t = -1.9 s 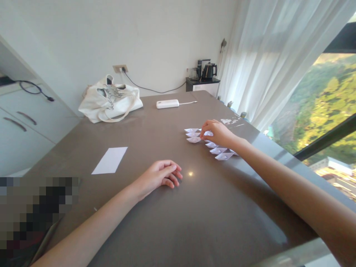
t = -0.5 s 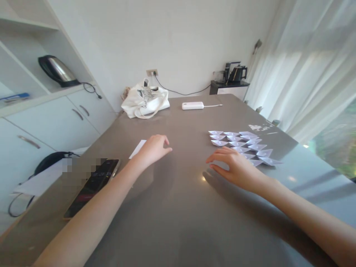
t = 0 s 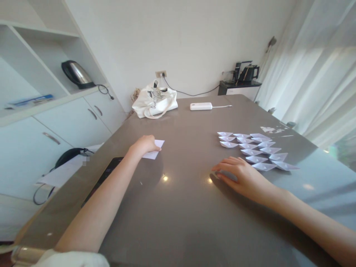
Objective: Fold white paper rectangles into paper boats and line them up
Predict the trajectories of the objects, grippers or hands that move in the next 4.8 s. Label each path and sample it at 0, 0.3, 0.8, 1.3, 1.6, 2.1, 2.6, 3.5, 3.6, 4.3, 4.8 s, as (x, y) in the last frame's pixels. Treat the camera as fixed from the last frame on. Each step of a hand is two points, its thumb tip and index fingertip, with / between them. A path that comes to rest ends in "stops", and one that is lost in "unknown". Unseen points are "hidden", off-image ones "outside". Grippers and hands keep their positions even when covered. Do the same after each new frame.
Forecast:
white paper sheet: (154, 151) (153, 150) (153, 149) (167, 149) (184, 167) (210, 164) (214, 173) (212, 179) (212, 179) (212, 179) (212, 182)
left hand: (161, 150)/(156, 145) (160, 150)/(155, 147) (159, 147)/(153, 146) (169, 151)/(166, 145) (184, 161)/(187, 156) (210, 162)/(203, 155) (205, 170)/(206, 163) (214, 171)/(214, 173) (214, 172)/(214, 173) (213, 171)/(213, 172) (217, 170)/(214, 174)
right hand: (221, 174)/(212, 174) (220, 175)/(212, 175) (220, 175)/(212, 176) (220, 175)/(211, 174) (219, 175)/(212, 174) (219, 166)/(220, 165) (222, 167)/(222, 165) (220, 169)/(216, 165) (219, 172)/(215, 167) stops

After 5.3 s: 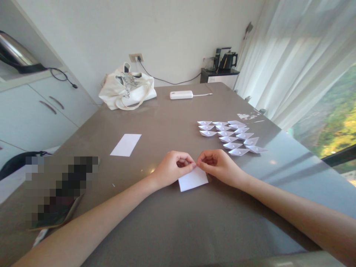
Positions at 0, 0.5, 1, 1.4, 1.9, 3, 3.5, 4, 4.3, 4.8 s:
white paper sheet: (193, 178) (190, 175) (194, 171) (194, 170) (197, 161) (188, 161) (192, 165) (189, 171) (189, 169) (195, 171)
left hand: (198, 165)/(195, 170) (196, 162)/(193, 166) (194, 160)/(192, 169) (194, 161)/(191, 167) (189, 153)/(188, 160) (180, 154)/(178, 160) (185, 156)/(181, 161) (188, 157)/(185, 159) (194, 160)/(192, 162) (197, 160)/(199, 166)
right hand: (196, 166)/(198, 168) (195, 162)/(197, 165) (198, 157)/(198, 161) (199, 157)/(198, 162) (203, 149)/(204, 152) (208, 150)/(208, 154) (199, 159)/(201, 162) (201, 167)/(195, 168) (197, 169)/(198, 171) (196, 164)/(202, 168)

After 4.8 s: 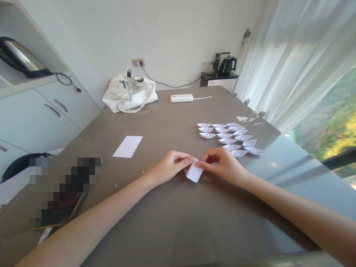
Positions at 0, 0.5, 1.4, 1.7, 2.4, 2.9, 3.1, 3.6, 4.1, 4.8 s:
white paper sheet: (195, 171) (196, 172) (193, 166) (193, 164) (194, 163) (192, 169) (190, 172) (192, 174) (194, 175) (188, 170)
left hand: (197, 161)/(199, 167) (198, 165)/(200, 166) (196, 160)/(195, 164) (195, 158)/(195, 163) (196, 157)/(194, 164) (197, 161)/(196, 163) (197, 163)/(194, 166) (198, 164)/(194, 167) (197, 162)/(194, 167) (192, 157)/(188, 161)
right hand: (196, 165)/(202, 169) (197, 164)/(207, 162) (196, 161)/(201, 168) (196, 157)/(200, 169) (194, 162)/(200, 174) (192, 173)/(201, 185) (193, 172)/(198, 183) (195, 168)/(198, 172) (197, 167)/(198, 171) (193, 167)/(194, 173)

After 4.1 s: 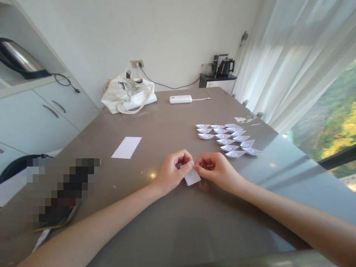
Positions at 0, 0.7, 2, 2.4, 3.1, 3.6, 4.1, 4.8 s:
white paper sheet: (192, 176) (186, 170) (192, 161) (193, 166) (192, 168) (192, 170) stops
left hand: (195, 163)/(192, 167) (190, 157)/(186, 161) (192, 156)/(195, 153) (193, 159)/(196, 155) (188, 160)/(188, 159) (187, 164)/(184, 164) (190, 165)/(194, 167) (189, 168)/(194, 169)
right hand: (195, 168)/(196, 172) (191, 167)/(192, 173) (195, 160)/(197, 158) (193, 158)/(193, 157) (199, 164)/(197, 161) (202, 165)/(192, 163) stops

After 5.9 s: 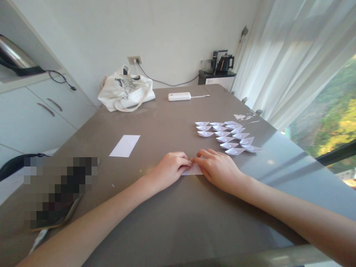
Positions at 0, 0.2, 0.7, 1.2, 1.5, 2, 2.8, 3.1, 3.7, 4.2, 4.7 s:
left hand: (189, 165)/(194, 169) (186, 162)/(191, 167) (185, 167)/(187, 165) (184, 167)/(192, 169) (188, 170)/(197, 169) (191, 174)/(196, 171) (191, 174)/(196, 171) (190, 175)/(194, 171) stops
right hand: (202, 164)/(195, 165) (201, 165)/(193, 165) (201, 165)/(193, 165) (201, 162)/(204, 159) (200, 161)/(203, 158) (200, 162)/(200, 157) (201, 160)/(203, 159) (202, 162)/(200, 165) (203, 168)/(201, 174) stops

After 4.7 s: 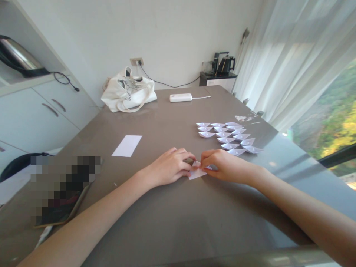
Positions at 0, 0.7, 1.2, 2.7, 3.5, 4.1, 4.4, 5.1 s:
left hand: (192, 174)/(194, 173) (192, 171)/(196, 172) (193, 172)/(197, 170) (195, 167)/(198, 171) (194, 167)/(196, 170) (183, 167)/(187, 174) (182, 170)/(186, 177) (193, 169)/(194, 160)
right hand: (205, 169)/(204, 175) (214, 170)/(213, 175) (212, 172)/(205, 174) (203, 165)/(201, 169) (207, 167)/(199, 171) (220, 165)/(212, 171) (223, 167)/(213, 172) (204, 167)/(201, 162)

